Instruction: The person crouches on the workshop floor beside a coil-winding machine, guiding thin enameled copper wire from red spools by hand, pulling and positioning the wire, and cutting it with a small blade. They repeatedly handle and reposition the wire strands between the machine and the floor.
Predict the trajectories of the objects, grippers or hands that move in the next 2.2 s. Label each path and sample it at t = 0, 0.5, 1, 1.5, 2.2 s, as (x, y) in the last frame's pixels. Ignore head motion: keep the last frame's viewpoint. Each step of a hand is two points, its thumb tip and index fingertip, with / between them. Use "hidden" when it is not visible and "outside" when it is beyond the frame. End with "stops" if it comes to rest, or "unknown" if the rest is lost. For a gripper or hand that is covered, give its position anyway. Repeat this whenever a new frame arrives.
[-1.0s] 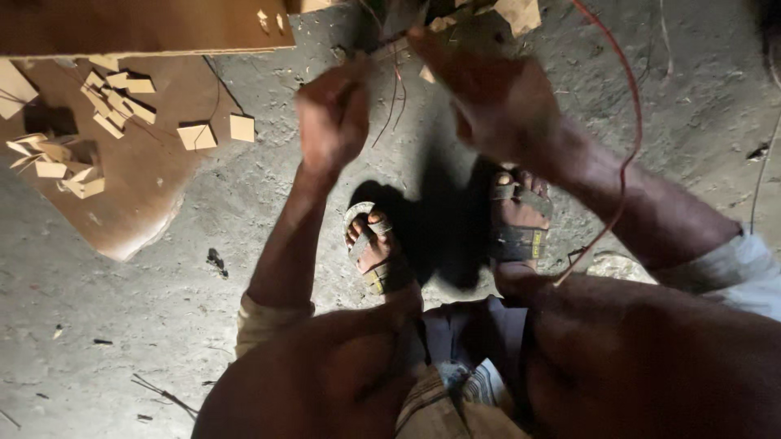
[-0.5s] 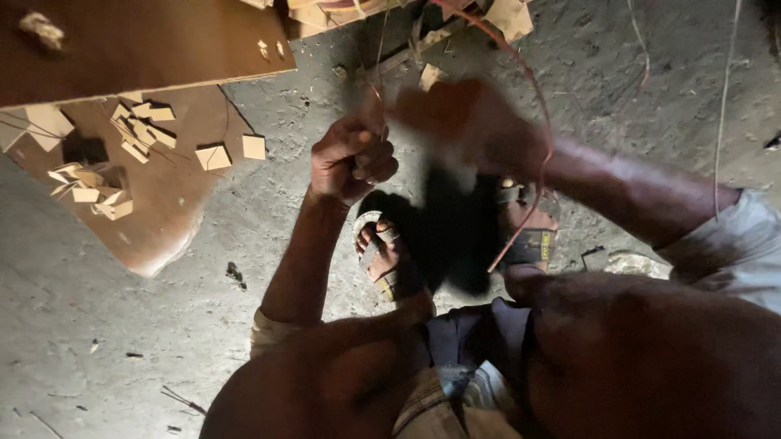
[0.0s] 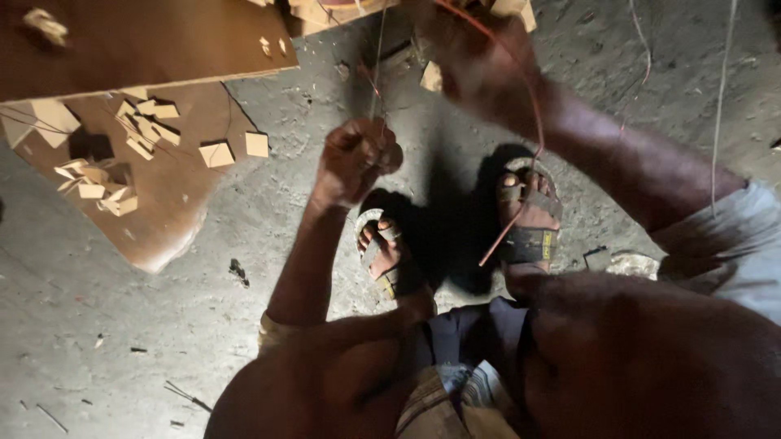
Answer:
thin copper wire: (378, 61) (367, 34) (380, 46) (371, 70) (361, 81)
left hand: (372, 142)/(374, 148) (357, 95)/(364, 79) (364, 131)/(375, 132) (364, 143)/(373, 146) (391, 116)/(402, 105)
right hand: (423, 129)/(394, 106) (455, 70)/(418, 25) (434, 106)/(379, 67) (431, 132)/(393, 103) (442, 68)/(418, 37)

